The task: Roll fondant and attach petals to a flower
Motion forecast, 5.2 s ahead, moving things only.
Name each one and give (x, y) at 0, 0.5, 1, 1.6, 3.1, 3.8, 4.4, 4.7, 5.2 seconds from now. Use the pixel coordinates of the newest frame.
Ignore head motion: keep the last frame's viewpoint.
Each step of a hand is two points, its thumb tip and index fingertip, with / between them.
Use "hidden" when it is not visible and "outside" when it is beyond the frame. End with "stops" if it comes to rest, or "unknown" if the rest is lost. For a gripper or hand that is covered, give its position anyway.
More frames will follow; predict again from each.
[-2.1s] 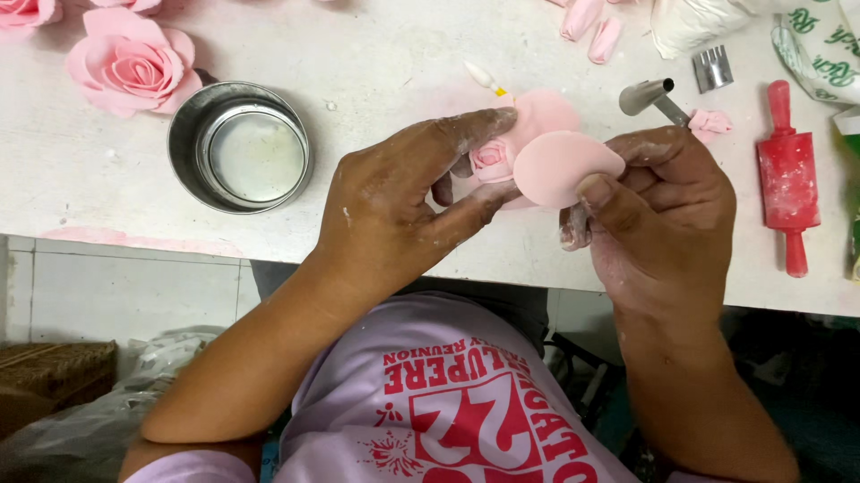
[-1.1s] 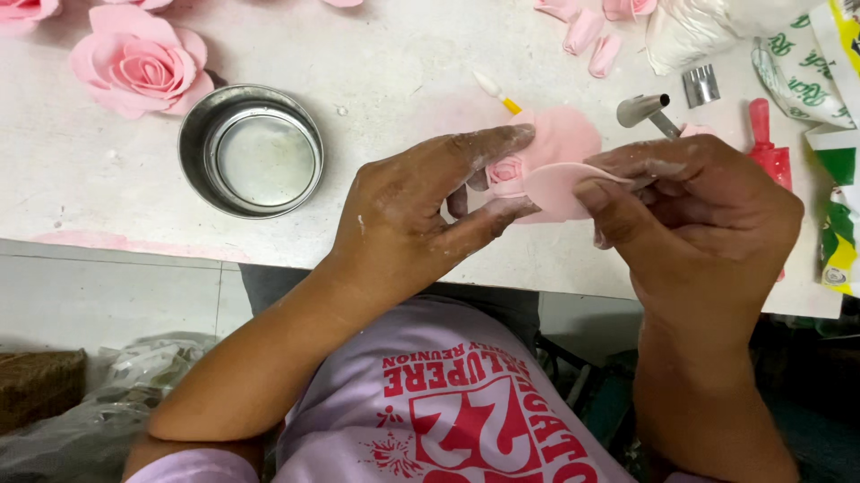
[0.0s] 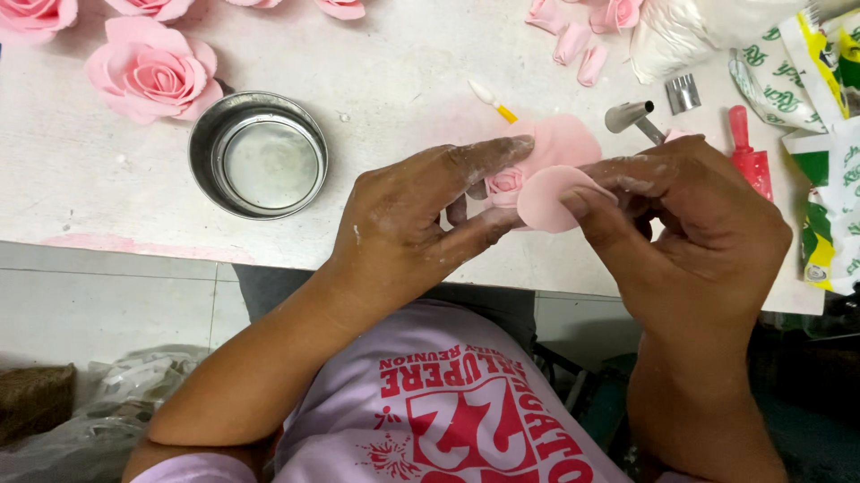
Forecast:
pink fondant rose: (532, 172) (540, 177) (531, 174) (559, 211) (557, 222) (575, 217) (573, 225) (571, 229) (570, 237)
flat pink fondant petal: (559, 199) (568, 196) (555, 194) (571, 220) (568, 230) (583, 223) (582, 234) (581, 238) (579, 248)
left hand: (524, 216)/(519, 145) (529, 223)/(522, 150) (516, 219)/(508, 145) (547, 245)/(549, 162) (572, 275)/(613, 158) (568, 253)/(598, 201) (563, 253)/(603, 189) (554, 252)/(604, 195) (553, 261)/(593, 235)
right hand: (561, 186)/(586, 177) (573, 183)/(611, 149) (672, 190)/(679, 141) (599, 207)/(498, 165) (568, 219)/(520, 195) (564, 227)/(514, 197) (551, 211)/(513, 197) (548, 207)/(514, 198) (520, 202)/(509, 201)

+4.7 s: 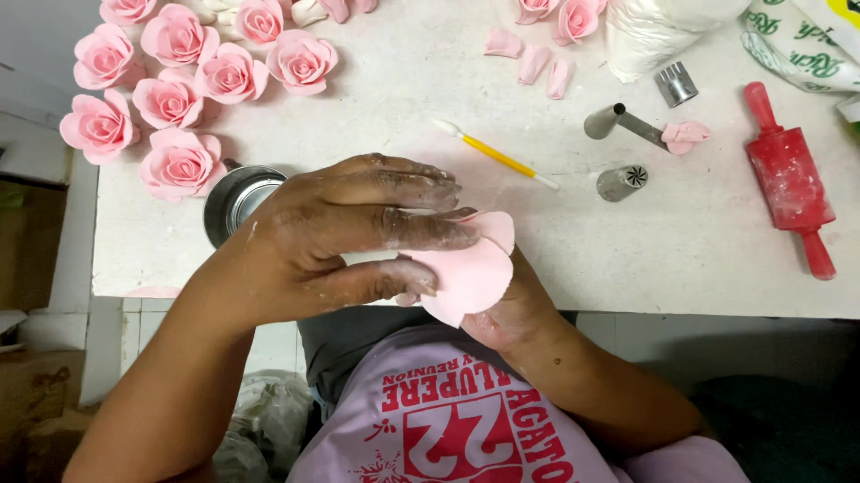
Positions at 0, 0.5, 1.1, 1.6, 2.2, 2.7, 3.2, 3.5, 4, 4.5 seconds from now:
flat pink fondant petal: (468, 271) (469, 280) (473, 276) (467, 282) (467, 285) (468, 276) (469, 263) (457, 258) (461, 249) (450, 253)
left hand: (427, 288)/(461, 233) (419, 297)/(454, 271) (421, 292)/(446, 275) (419, 306)/(454, 260) (422, 306)/(451, 233) (406, 301)/(453, 278) (409, 316)/(449, 294) (405, 313)/(447, 286) (422, 297)/(443, 240) (408, 287)/(427, 200)
right hand: (438, 244)/(421, 237) (423, 241)/(416, 240) (441, 242)/(411, 229) (431, 242)/(402, 232) (446, 259)/(415, 244) (417, 245)/(411, 256) (425, 224)/(424, 218) (435, 246)/(417, 228) (445, 263)/(431, 237) (437, 261)/(416, 230)

